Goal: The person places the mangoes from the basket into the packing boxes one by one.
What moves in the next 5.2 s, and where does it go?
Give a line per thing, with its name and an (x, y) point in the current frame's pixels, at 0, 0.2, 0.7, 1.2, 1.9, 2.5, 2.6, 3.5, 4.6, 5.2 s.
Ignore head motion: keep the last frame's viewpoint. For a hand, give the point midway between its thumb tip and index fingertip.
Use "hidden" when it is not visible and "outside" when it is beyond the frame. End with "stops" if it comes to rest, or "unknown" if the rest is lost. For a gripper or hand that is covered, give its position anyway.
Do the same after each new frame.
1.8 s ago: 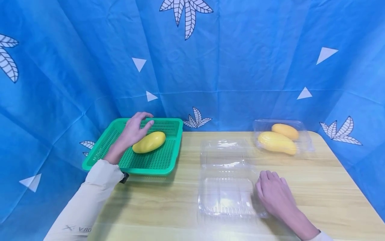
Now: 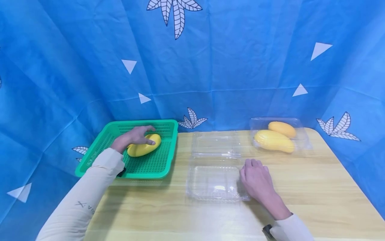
large yellow mango: (144, 146) (144, 146) (144, 148) (143, 148) (145, 138) (150, 137) (150, 136) (149, 128) (157, 136) (157, 138)
left hand: (152, 137) (153, 140) (151, 145) (150, 145) (152, 134) (156, 133) (155, 131) (149, 121) (154, 128) (154, 131)

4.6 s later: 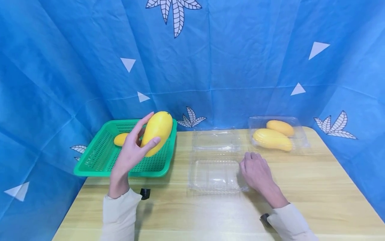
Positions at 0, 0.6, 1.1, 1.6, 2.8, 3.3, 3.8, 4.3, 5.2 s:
large yellow mango: (156, 134) (156, 137) (161, 139) (174, 141) (197, 148) (207, 155) (214, 163) (219, 172) (220, 177)
left hand: (153, 127) (153, 130) (159, 131) (173, 136) (198, 147) (208, 152) (216, 160) (222, 168) (225, 174)

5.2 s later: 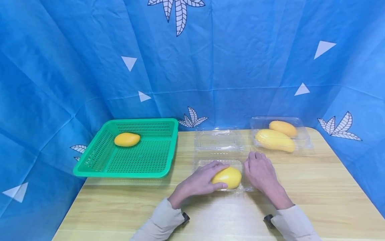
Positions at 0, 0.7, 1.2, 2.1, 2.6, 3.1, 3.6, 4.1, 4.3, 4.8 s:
left hand: (227, 176) (226, 176) (225, 175) (191, 136) (168, 123) (150, 119) (136, 122) (131, 129) (130, 131) (129, 141)

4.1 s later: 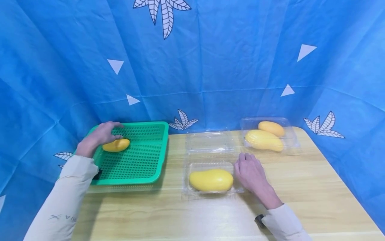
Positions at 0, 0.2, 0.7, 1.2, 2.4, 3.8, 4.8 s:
small orange-yellow mango: (116, 145) (116, 145) (117, 145) (115, 150) (116, 142) (131, 130) (148, 135)
left hand: (120, 133) (119, 136) (118, 146) (115, 150) (122, 140) (137, 128) (154, 128)

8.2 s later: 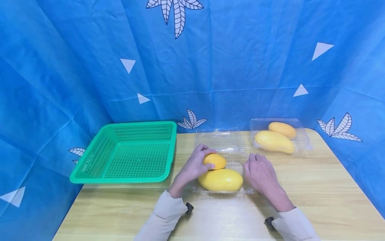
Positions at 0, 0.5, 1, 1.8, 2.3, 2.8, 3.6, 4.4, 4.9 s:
left hand: (213, 160) (213, 162) (211, 164) (198, 145) (194, 143) (193, 145) (194, 144) (194, 141) (194, 140)

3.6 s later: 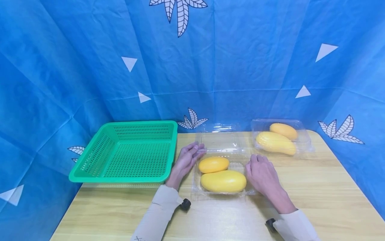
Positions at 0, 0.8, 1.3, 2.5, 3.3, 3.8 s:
left hand: (195, 144) (195, 141) (195, 140) (198, 158) (196, 166) (192, 168)
right hand: (249, 166) (249, 166) (249, 166) (246, 166) (249, 170) (252, 175)

